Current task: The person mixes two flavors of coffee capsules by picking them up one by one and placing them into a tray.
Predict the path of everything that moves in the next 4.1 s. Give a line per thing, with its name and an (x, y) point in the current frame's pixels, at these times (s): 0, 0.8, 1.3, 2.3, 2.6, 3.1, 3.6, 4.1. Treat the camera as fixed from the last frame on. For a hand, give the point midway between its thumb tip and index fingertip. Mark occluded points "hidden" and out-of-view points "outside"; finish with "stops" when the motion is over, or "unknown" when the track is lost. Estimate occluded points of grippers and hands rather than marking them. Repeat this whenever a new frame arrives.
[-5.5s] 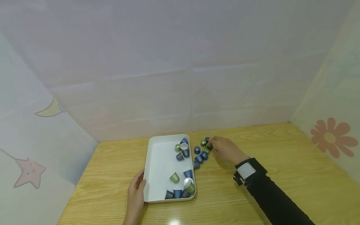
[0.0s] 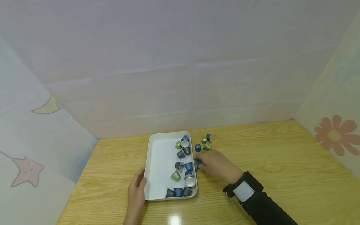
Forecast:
blue coffee capsule: (198, 164) (198, 167) (197, 168) (202, 164) (203, 163) (197, 164) (188, 177) (176, 182)

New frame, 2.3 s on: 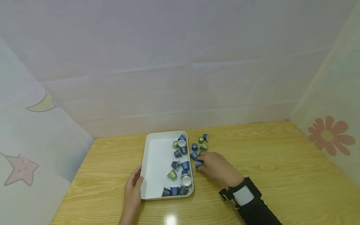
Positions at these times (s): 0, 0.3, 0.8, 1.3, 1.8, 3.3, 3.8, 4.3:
blue coffee capsule: (199, 164) (200, 162) (194, 164) (184, 177) (172, 181) stops
right hand: (201, 166) (203, 164) (197, 167) (185, 176) (186, 173) (204, 155) stops

